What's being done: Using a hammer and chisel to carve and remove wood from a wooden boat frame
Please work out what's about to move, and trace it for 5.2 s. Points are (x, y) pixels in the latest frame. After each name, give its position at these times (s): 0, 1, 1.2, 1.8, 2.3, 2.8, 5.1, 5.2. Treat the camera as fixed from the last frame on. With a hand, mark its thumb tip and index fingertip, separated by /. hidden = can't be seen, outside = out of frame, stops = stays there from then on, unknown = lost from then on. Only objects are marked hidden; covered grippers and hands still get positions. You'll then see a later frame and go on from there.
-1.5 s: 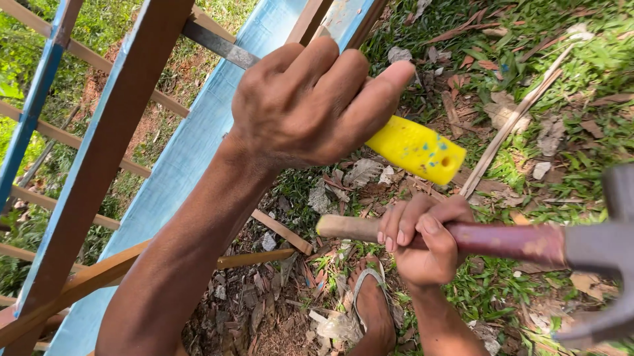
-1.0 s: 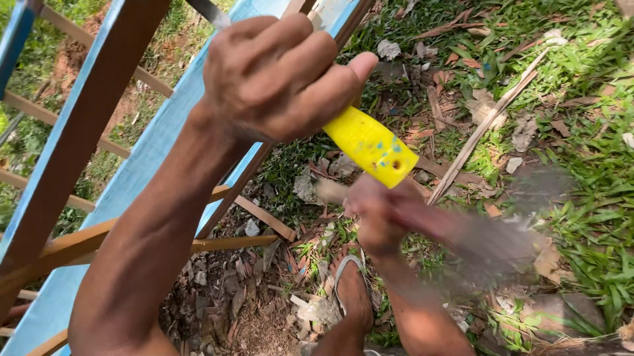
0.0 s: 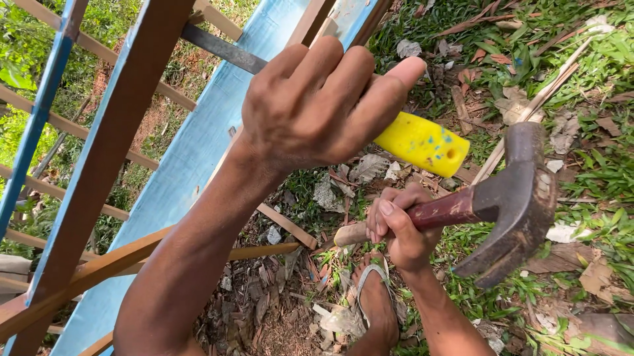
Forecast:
yellow-handled chisel: (332, 101) (311, 113) (334, 116) (323, 111) (310, 122) (325, 132) (277, 59) (302, 61)
claw hammer with red wooden handle: (451, 210) (430, 231) (439, 216) (464, 222) (447, 229) (398, 228) hidden (499, 188)
left hand: (404, 74)/(412, 53) (391, 124)/(388, 105) (430, 108)/(398, 103) (418, 80)/(379, 89) (395, 72)/(327, 105) (416, 135)/(400, 115) (291, 43)/(276, 27) (282, 39)/(271, 26)
right hand: (384, 207)/(392, 220) (363, 214)/(374, 227) (370, 214)/(380, 225) (383, 213)/(392, 226) (378, 200)/(373, 220) (350, 214)/(358, 237) unknown

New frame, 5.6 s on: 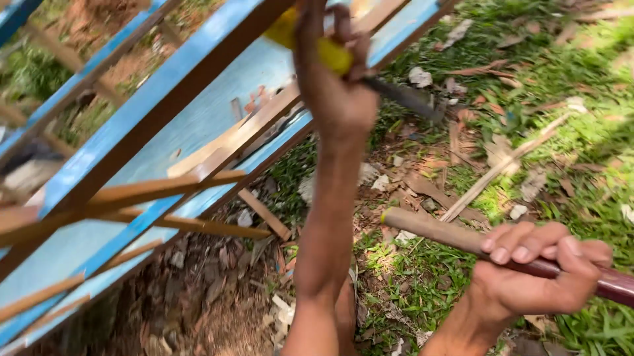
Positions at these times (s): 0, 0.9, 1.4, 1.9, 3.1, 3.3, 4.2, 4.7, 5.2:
yellow-handled chisel: (349, 67) (369, 158) (377, 136) (349, 117) (331, 119) (333, 120) (339, 86) (379, 101) (358, 81)
claw hammer with red wooden handle: (540, 267) (527, 248) (525, 245) (511, 243) (332, 259) (299, 230) (370, 261) (397, 243) (391, 211)
left hand: (319, 13)/(325, 3) (448, 169)/(432, 171) (417, 145)/(430, 156) (399, 136)/(378, 141) (370, 143)/(365, 151) (374, 155)/(371, 153) (379, 128)/(372, 110) (445, 127)/(424, 127) (432, 62)/(373, 69)
right hand: (567, 247)/(559, 259) (514, 226)/(502, 240) (501, 225)/(494, 240) (481, 225)/(480, 241) (297, 248)/(304, 258) (285, 228)/(291, 249) (334, 227)/(336, 245) (354, 229)/(353, 243) (366, 204)/(360, 202)

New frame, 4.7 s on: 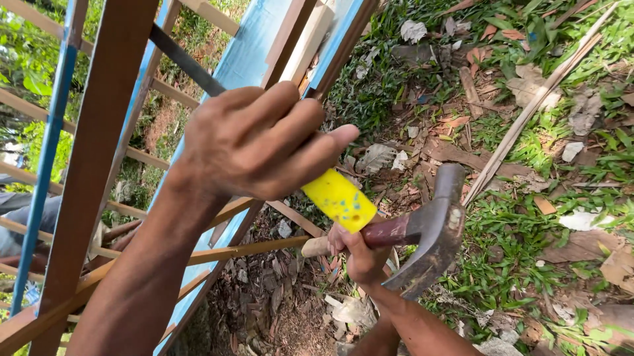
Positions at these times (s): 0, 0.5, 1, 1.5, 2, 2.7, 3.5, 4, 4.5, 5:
yellow-handled chisel: (267, 131) (238, 121) (225, 102) (229, 72) (218, 60) (270, 126) (255, 83) (349, 141) (282, 138) (267, 141)
claw hammer with red wooden handle: (391, 232) (360, 210) (479, 230) (510, 217) (490, 189) (487, 215) (519, 184) (539, 197) (488, 188) (468, 193)
left hand: (345, 130)/(327, 136) (303, 74)/(252, 102) (203, 54)/(167, 35) (190, 42)/(161, 34) (194, 33)/(198, 24) (217, 64)/(180, 42) (176, 64)/(173, 48) (377, 132)/(352, 110) (358, 136)/(332, 146) (366, 137)/(307, 165)
right hand: (343, 230)/(347, 243) (328, 211)/(329, 207) (402, 210)/(408, 227) (466, 195)/(462, 213) (483, 167)/(480, 189) (486, 238)/(500, 205) (526, 154)/(519, 178) (554, 160)/(546, 182) (458, 185)/(449, 200) (409, 201)/(410, 212)

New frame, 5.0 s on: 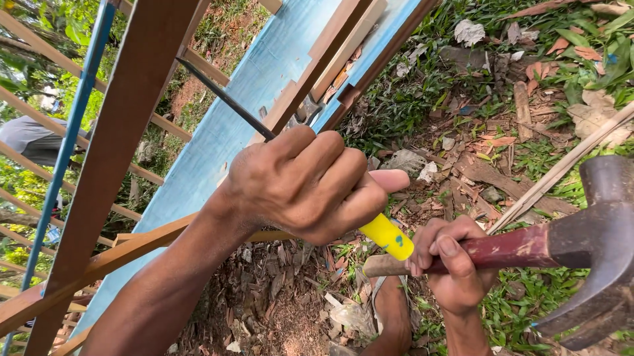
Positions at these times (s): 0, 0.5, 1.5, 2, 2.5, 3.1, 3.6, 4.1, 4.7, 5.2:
yellow-handled chisel: (302, 163) (298, 162) (299, 162) (302, 159) (292, 149) (306, 131) (310, 138) (312, 147) (312, 148) (300, 149)
claw hammer with red wooden handle: (515, 249) (495, 255) (438, 259) (413, 288) (380, 247) (397, 272) (426, 260) (430, 248) (427, 254) (421, 295)
left hand: (417, 177)/(343, 198) (416, 179)/(343, 197) (417, 182)/(349, 199) (427, 173)/(348, 188) (393, 158)/(329, 171) (376, 136)/(369, 139) (393, 146)/(368, 141) (405, 143)/(359, 161) (404, 148)/(368, 157) (382, 163)/(358, 162)
right hand: (443, 242)/(441, 253) (425, 244)/(423, 253) (397, 245)/(386, 233) (401, 230)/(371, 237) (371, 214)/(371, 217) (360, 247)/(365, 258) (367, 241)/(375, 256) (374, 232)/(372, 256) (370, 237)/(374, 259) (377, 240)/(373, 246)

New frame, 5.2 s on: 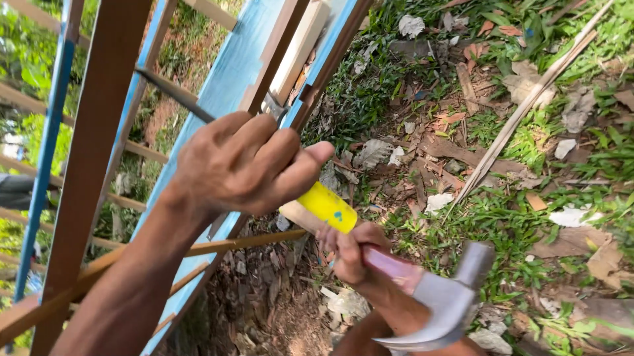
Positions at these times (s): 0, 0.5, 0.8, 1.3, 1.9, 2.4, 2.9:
yellow-handled chisel: (253, 150) (226, 117) (282, 172) (257, 153) (239, 143) (259, 162) (236, 232)
claw hammer with red wooden handle: (391, 267) (311, 211) (364, 248) (376, 236) (340, 220) (353, 235) (439, 197)
left hand: (325, 152)/(306, 154) (270, 72)/(244, 90) (336, 185)/(327, 173) (333, 136)/(299, 159) (298, 145)/(290, 148) (310, 163)/(307, 154) (246, 188)/(230, 185)
right hand: (346, 225)/(344, 231) (302, 213)/(319, 232) (321, 235)/(321, 247) (326, 229)/(332, 253) (306, 222)/(312, 223) (329, 227)/(325, 229) (381, 203)/(387, 214)

